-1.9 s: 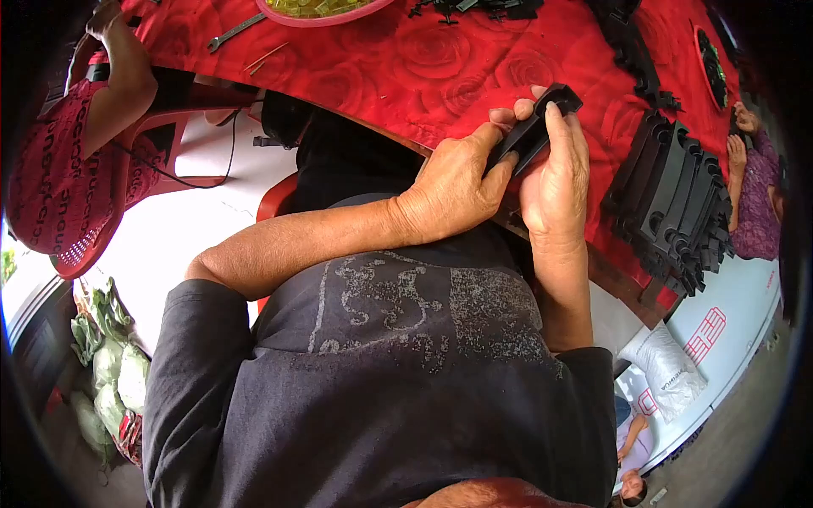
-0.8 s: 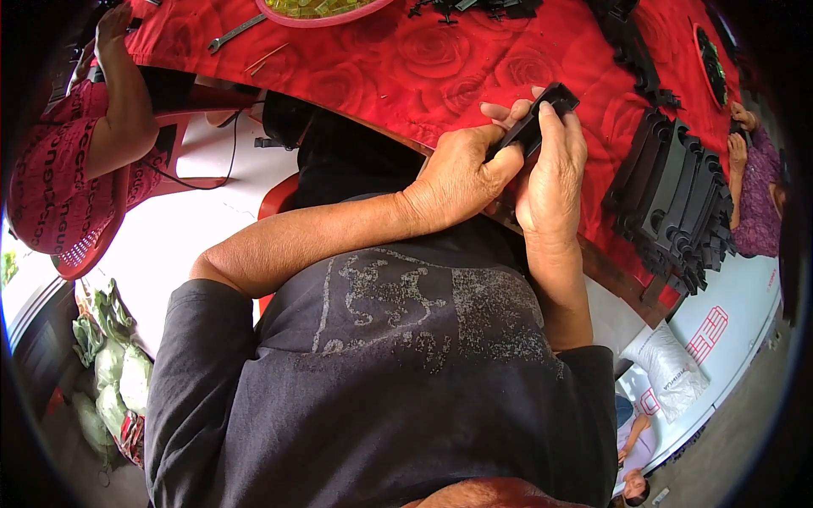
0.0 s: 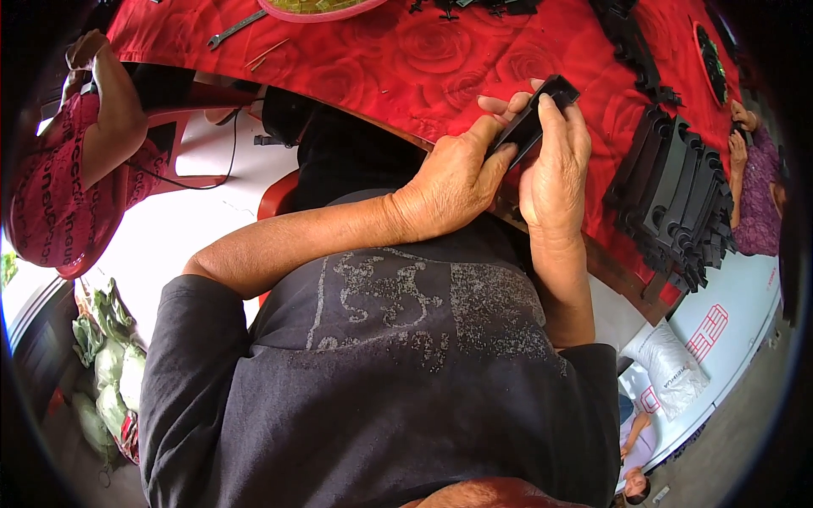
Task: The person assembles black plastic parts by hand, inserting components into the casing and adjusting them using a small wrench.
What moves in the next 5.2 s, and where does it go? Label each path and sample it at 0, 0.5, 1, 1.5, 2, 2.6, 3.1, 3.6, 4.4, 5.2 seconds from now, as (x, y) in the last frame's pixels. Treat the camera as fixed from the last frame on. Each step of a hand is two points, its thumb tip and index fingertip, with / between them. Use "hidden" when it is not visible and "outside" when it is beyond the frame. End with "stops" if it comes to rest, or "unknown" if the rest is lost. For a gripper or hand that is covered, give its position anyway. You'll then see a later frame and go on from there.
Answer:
long black plastic casing: (525, 130) (521, 133) (523, 127) (521, 128) (517, 133) (512, 133) (508, 139) (509, 132) (505, 120) (539, 140)
left hand: (512, 151)/(496, 142) (501, 159)/(498, 137) (512, 150)/(497, 145) (510, 148)/(491, 145) (496, 160)/(499, 132) (490, 158)/(488, 141) (482, 175)/(481, 159) (484, 167)/(485, 153) (480, 163)/(477, 135) (518, 139)/(537, 97)
right hand: (546, 96)/(529, 81) (546, 97)/(525, 88) (551, 92)/(532, 84) (546, 92)/(529, 92) (543, 95)/(522, 87) (537, 94)/(520, 96) (536, 96)/(517, 99) (554, 89)/(523, 90) (502, 128)/(505, 95) (563, 122)/(532, 102)

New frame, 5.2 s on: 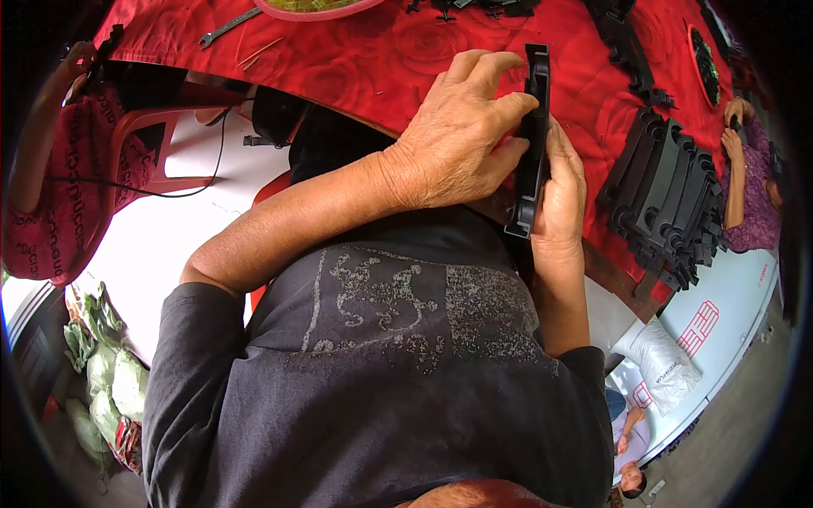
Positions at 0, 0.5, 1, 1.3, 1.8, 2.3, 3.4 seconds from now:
long black plastic casing: (535, 142) (524, 145) (528, 166) (519, 192) (517, 171) (541, 165) (533, 165)
left hand: (514, 141)/(534, 100) (513, 153)/(519, 118) (517, 126)/(512, 83) (477, 159)/(475, 135) (476, 169)/(474, 145) (497, 174)/(489, 173) (520, 169)/(487, 207)
right hand: (558, 124)/(527, 104) (541, 125)/(511, 110) (540, 127)/(503, 111) (512, 144)/(471, 133) (629, 147)/(537, 105) (646, 157)/(613, 125) (613, 127)/(588, 123)

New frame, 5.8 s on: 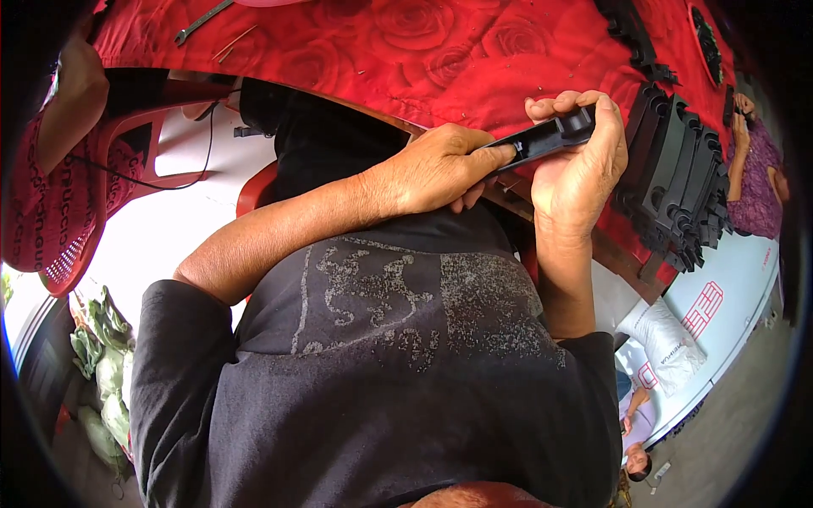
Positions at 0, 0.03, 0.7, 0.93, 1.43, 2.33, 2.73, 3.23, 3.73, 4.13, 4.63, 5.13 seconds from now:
long black plastic casing: (526, 144) (526, 144) (528, 138) (527, 140) (527, 144) (512, 140) (503, 123) (495, 109) (490, 101) (484, 102) stops
left hand: (512, 152)/(483, 187) (513, 151)/(484, 187) (509, 144)/(487, 181) (503, 148)/(483, 182) (506, 151)/(484, 164) (470, 136)/(469, 124) (465, 115)/(461, 102) (461, 87)/(459, 68) (453, 93)/(464, 77) (449, 94)/(465, 55) (466, 107)/(471, 65) (470, 89)/(462, 67)
right hand: (605, 100)/(579, 99) (605, 99)/(578, 99) (606, 93)/(572, 97) (603, 94)/(572, 101) (605, 104)/(579, 106) (538, 143)/(534, 122) (523, 131)/(515, 116) (525, 122)/(518, 111) (528, 126)/(524, 116) (521, 130)/(521, 121) stops

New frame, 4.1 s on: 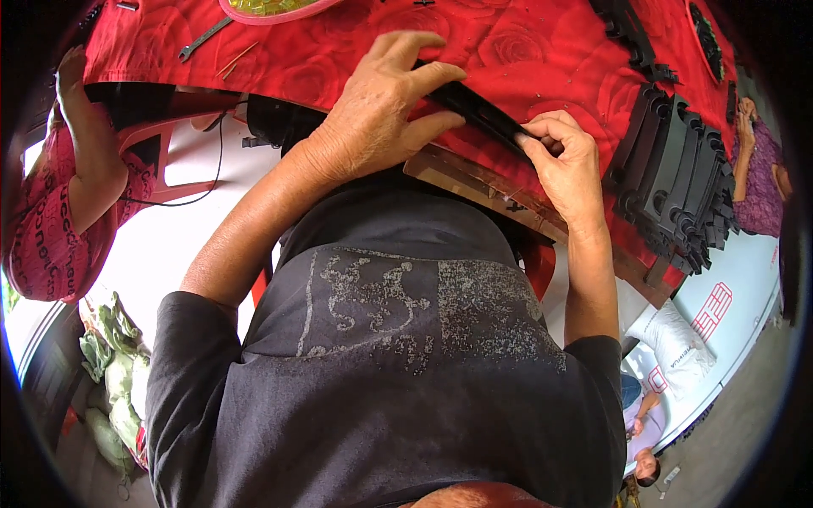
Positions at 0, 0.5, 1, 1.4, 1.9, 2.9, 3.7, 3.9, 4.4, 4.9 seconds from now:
long black plastic casing: (483, 112) (484, 114) (484, 115) (500, 121) (497, 122) (490, 121) (486, 116) (489, 115) (477, 112) (477, 111)
left hand: (447, 106)/(461, 67) (464, 118)/(468, 76) (467, 100)/(459, 78) (500, 122)/(477, 91) (491, 122)/(461, 88) (469, 113)/(448, 83) (473, 111)/(451, 82) (471, 110)/(452, 83) (458, 101)/(446, 84) (458, 100)/(446, 83)
right hand: (521, 138)/(521, 129) (521, 141)/(521, 132) (521, 140)/(521, 132) (519, 140)/(519, 132) (522, 140)/(521, 133) (518, 141)/(521, 136) (502, 127)/(514, 125) (495, 127)/(513, 125) stops

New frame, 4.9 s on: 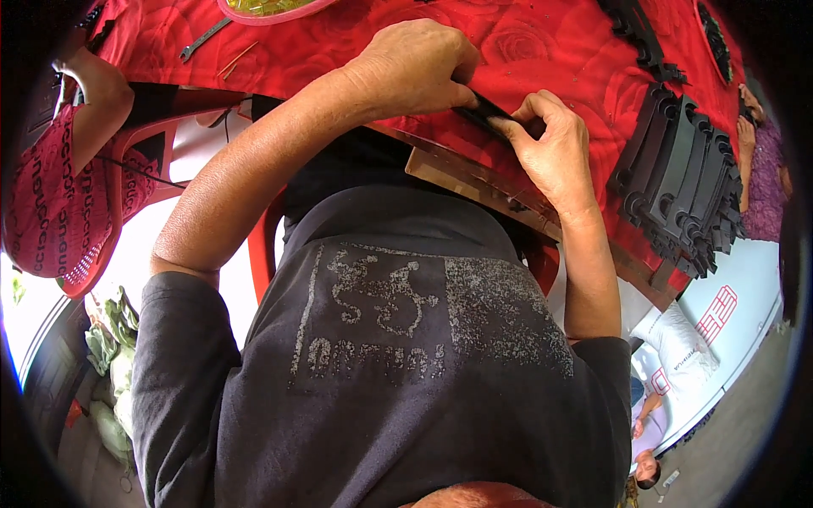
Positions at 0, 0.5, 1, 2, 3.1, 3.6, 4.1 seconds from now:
small metal wrench: (206, 37) (206, 37) (206, 37) (218, 27) (435, 92) (447, 93) (452, 96)
left hand: (463, 99)/(450, 81) (451, 117)/(467, 96) (455, 122)/(470, 107) (210, 21)/(206, 18) (411, 89)/(433, 76) (417, 95)/(432, 87) (422, 94)/(435, 84)

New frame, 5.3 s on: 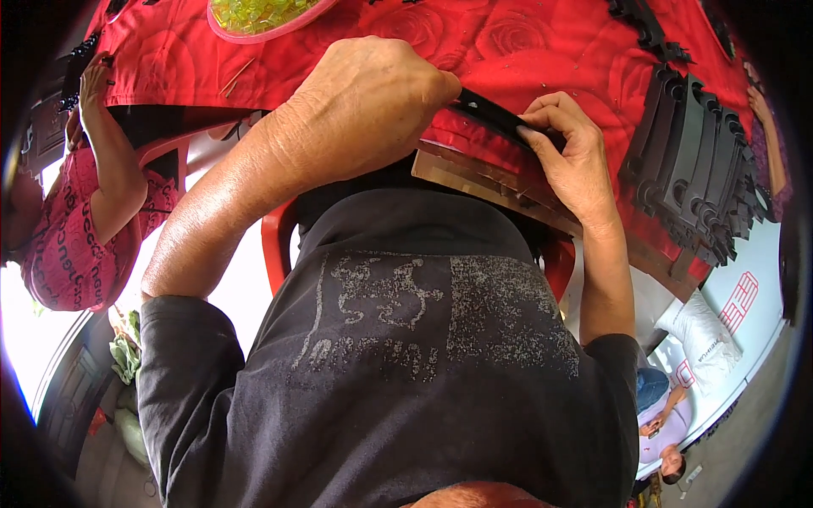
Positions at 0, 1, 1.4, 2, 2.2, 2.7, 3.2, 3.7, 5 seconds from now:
long black plastic casing: (493, 114) (487, 112) (488, 113) (486, 113) (500, 124) (486, 115) (487, 114) (485, 113) (528, 77)
small metal wrench: (457, 102) (448, 96) (445, 85) (455, 63) (489, 79) (472, 61) (454, 94) (458, 100) (432, 49)
left hand: (425, 100)/(436, 93) (417, 94)/(426, 85) (429, 86)/(430, 77) (457, 75)/(444, 61) (493, 100)/(465, 71) (470, 86)/(443, 57) (426, 92)/(437, 77) (424, 96)/(440, 86) (404, 70)/(423, 42)
right hand: (525, 132)/(526, 124) (526, 127)/(530, 124) (525, 128)/(532, 125) (526, 129)/(531, 124) (528, 129)/(530, 122) (527, 126)/(528, 119) (526, 127)/(527, 121) (521, 126)/(529, 124) (554, 113)/(552, 100)

